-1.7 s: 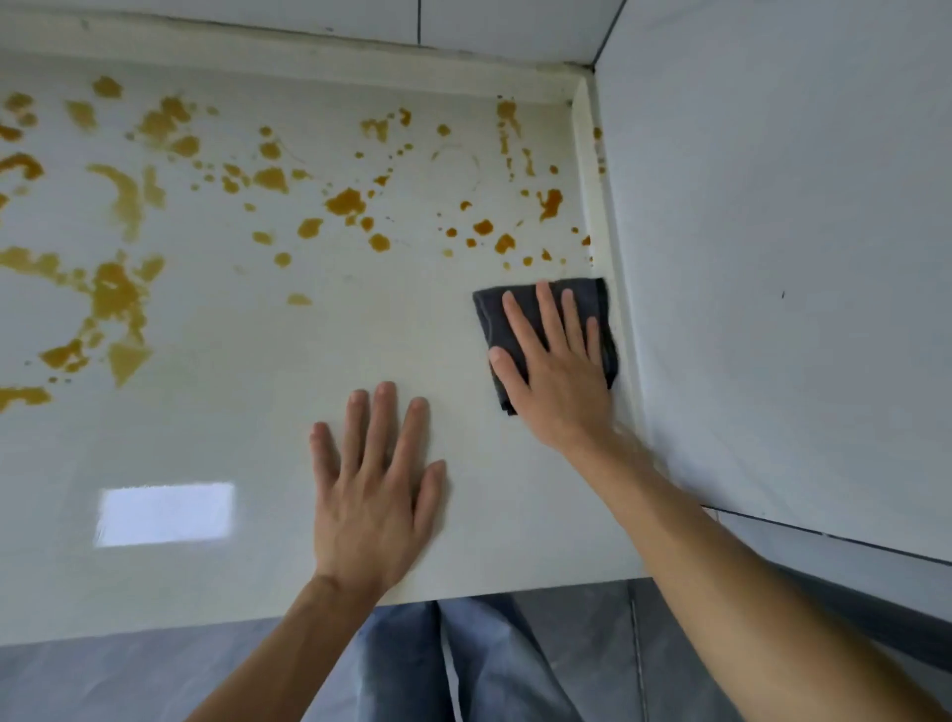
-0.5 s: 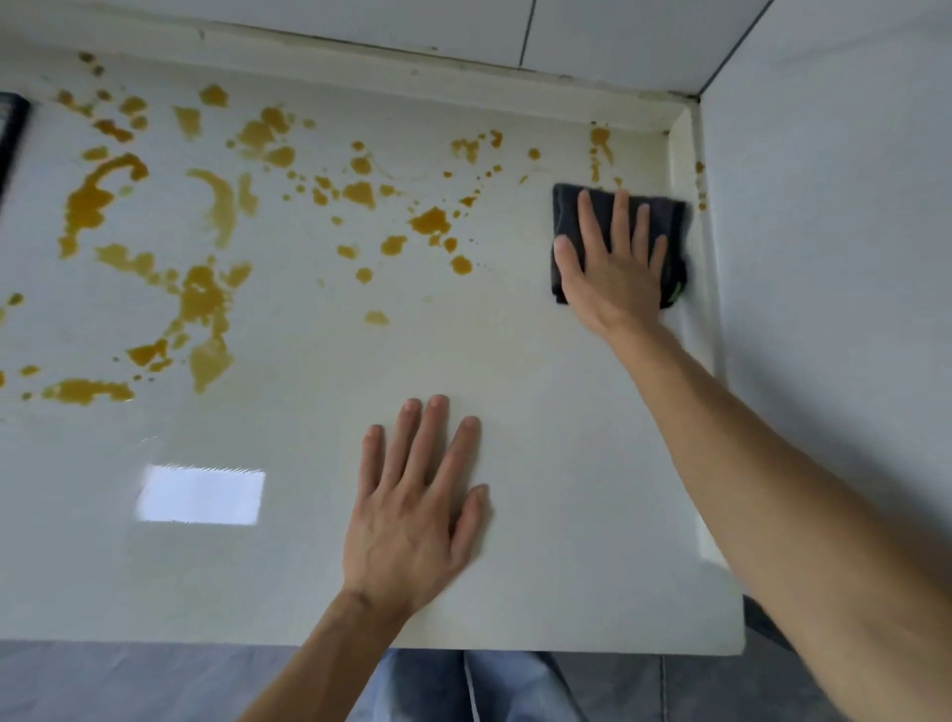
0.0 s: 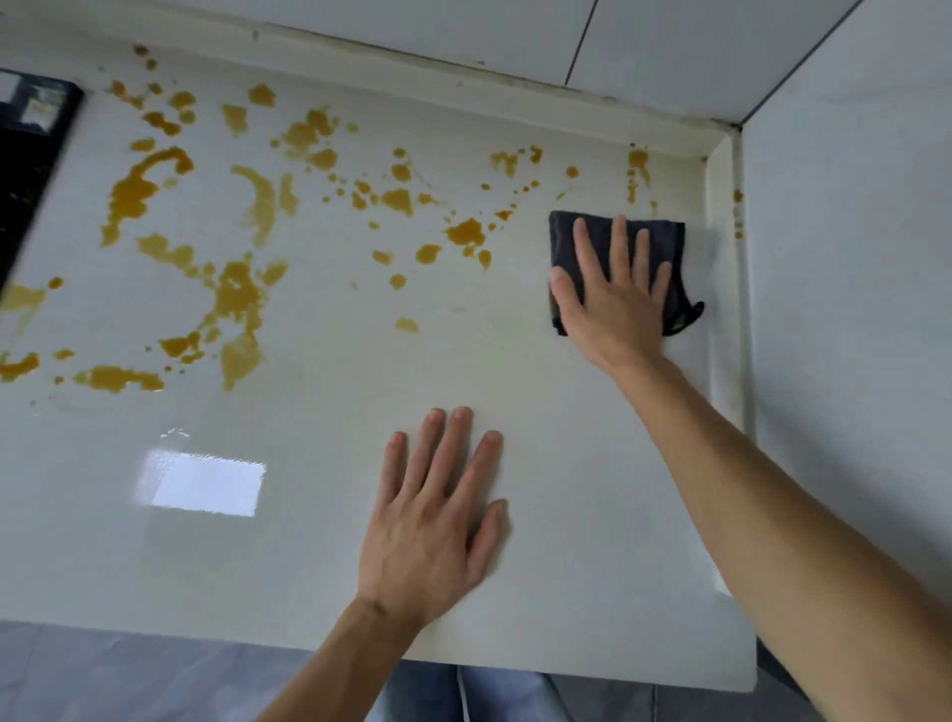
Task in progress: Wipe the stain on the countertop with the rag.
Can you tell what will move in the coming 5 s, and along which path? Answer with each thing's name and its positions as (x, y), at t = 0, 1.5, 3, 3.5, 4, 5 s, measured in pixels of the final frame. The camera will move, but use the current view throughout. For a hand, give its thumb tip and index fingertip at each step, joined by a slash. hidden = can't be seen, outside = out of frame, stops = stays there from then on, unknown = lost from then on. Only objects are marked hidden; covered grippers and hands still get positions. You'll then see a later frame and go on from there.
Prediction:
dark gray rag: (617, 274) (576, 341) (541, 214) (510, 206) (453, 214) (331, 357)
left hand: (489, 498)/(481, 433) (489, 498)/(478, 431) (490, 500)/(479, 434) (489, 498)/(479, 435) (490, 497)/(479, 437) (343, 508)/(317, 463)
right hand: (562, 273)/(585, 228) (552, 405)/(566, 381) (496, 233)/(512, 175) (457, 223)/(478, 166) (400, 237)/(412, 178) (298, 406)/(264, 352)

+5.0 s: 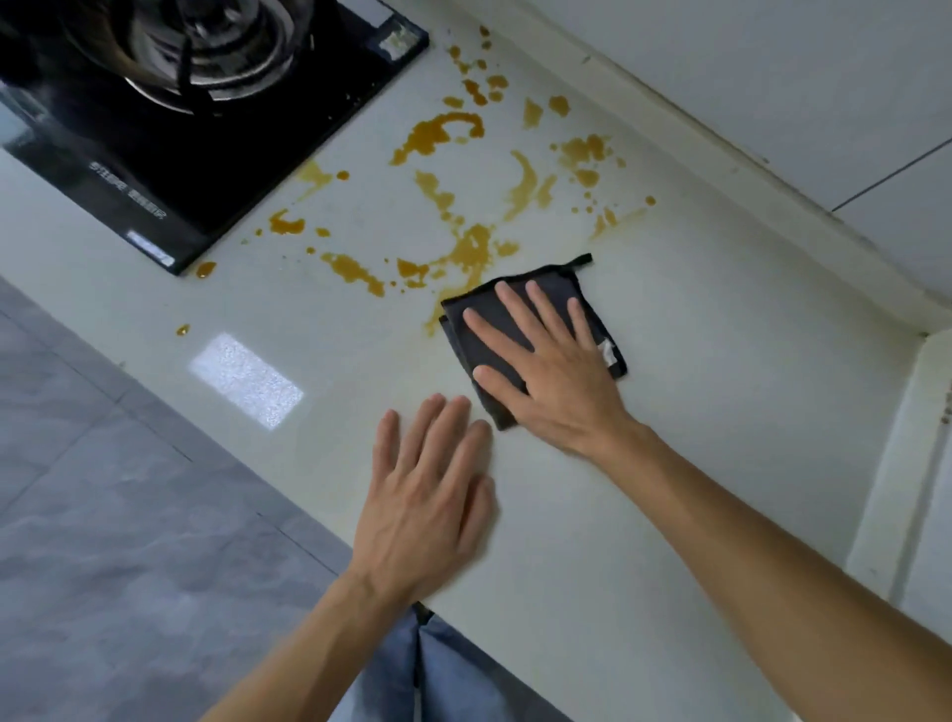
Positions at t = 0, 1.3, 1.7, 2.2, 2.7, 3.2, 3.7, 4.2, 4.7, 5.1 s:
dark gray rag: (533, 341) (642, 312) (584, 281) (550, 243) (506, 218) (491, 225) (520, 293) (527, 298) (555, 316) (580, 323)
left hand: (477, 475)/(471, 424) (481, 481)/(463, 410) (478, 469)/(464, 401) (468, 459)/(454, 383) (470, 456)/(455, 386) stops
right hand: (484, 367)/(479, 309) (593, 316)/(609, 269) (542, 298)/(543, 246) (510, 267)/(507, 213) (464, 237)/(468, 185) (445, 244)/(448, 190) (479, 309)/(477, 276) (539, 273)/(530, 256) (616, 263)/(602, 299) (694, 268)/(689, 312)

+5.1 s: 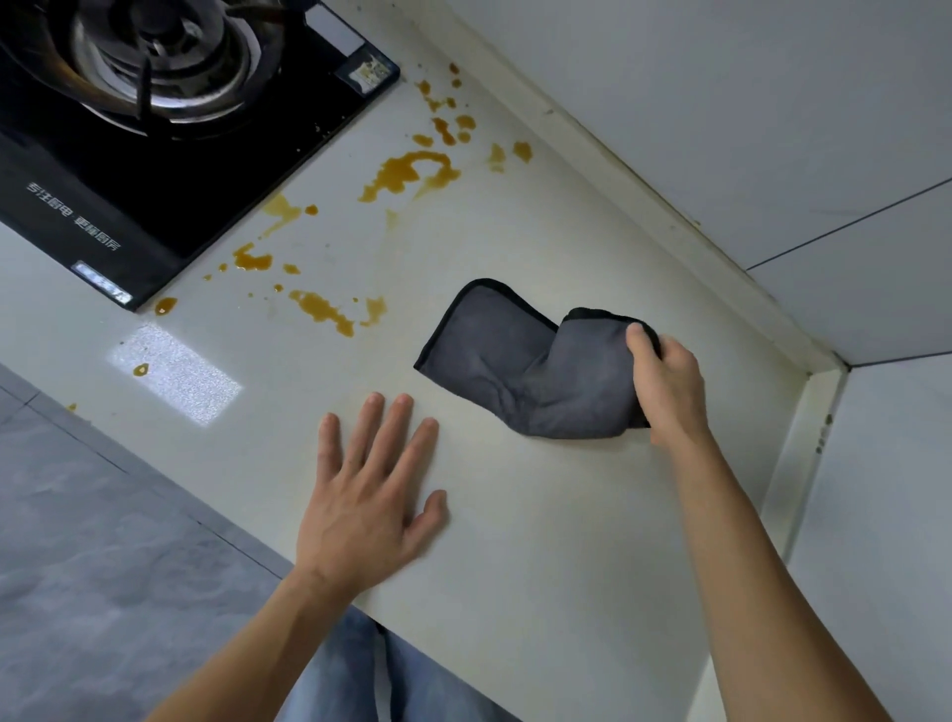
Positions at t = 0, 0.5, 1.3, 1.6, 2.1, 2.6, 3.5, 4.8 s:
dark gray rag: (535, 365) (666, 288) (548, 374) (550, 373) (504, 275) (496, 162) (453, 124) (435, 248)
left hand: (435, 485)/(418, 417) (434, 488)/(418, 419) (435, 486)/(419, 418) (432, 487)/(417, 420) (431, 490)/(420, 424) (414, 442)/(412, 381) (413, 451)/(414, 385) (410, 439)/(408, 386)
right hand: (635, 325)/(629, 360) (704, 169)/(741, 200) (570, 334)/(590, 338) (545, 367)/(559, 316) (468, 289)/(466, 239) (460, 159)/(482, 124) (448, 143)/(419, 91) (410, 270)/(399, 208)

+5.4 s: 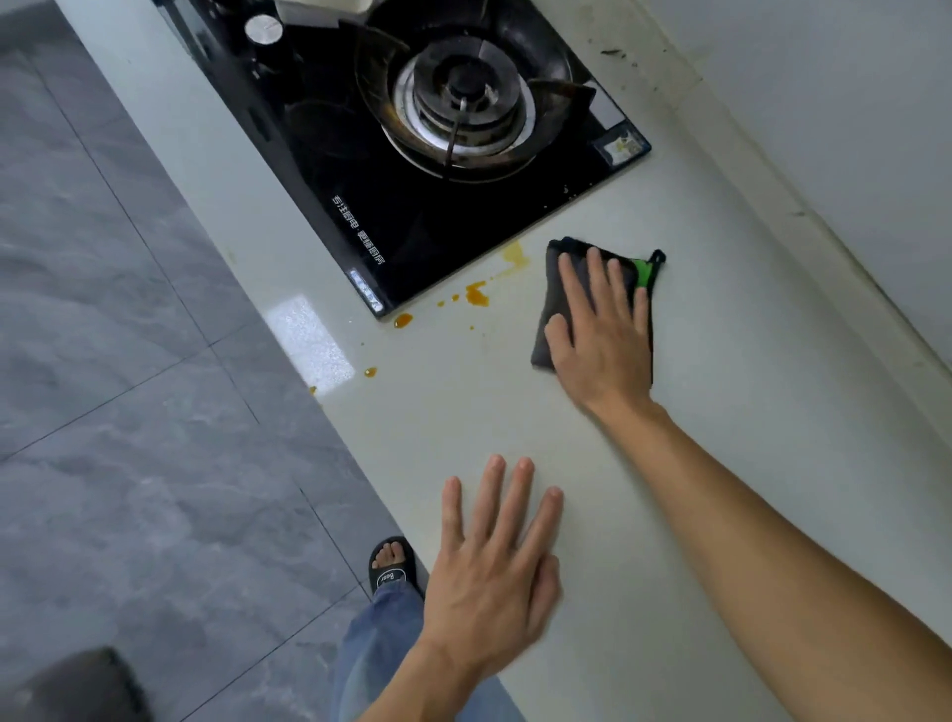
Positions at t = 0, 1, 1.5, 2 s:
dark gray rag: (595, 310) (392, 398) (504, 351) (494, 361)
left hand: (540, 559)/(543, 488) (545, 561)/(532, 509) (544, 560)/(540, 494) (545, 559)/(546, 494)
right hand: (563, 320)/(573, 261) (381, 435)/(327, 378) (476, 371)/(456, 309) (464, 386)/(439, 327)

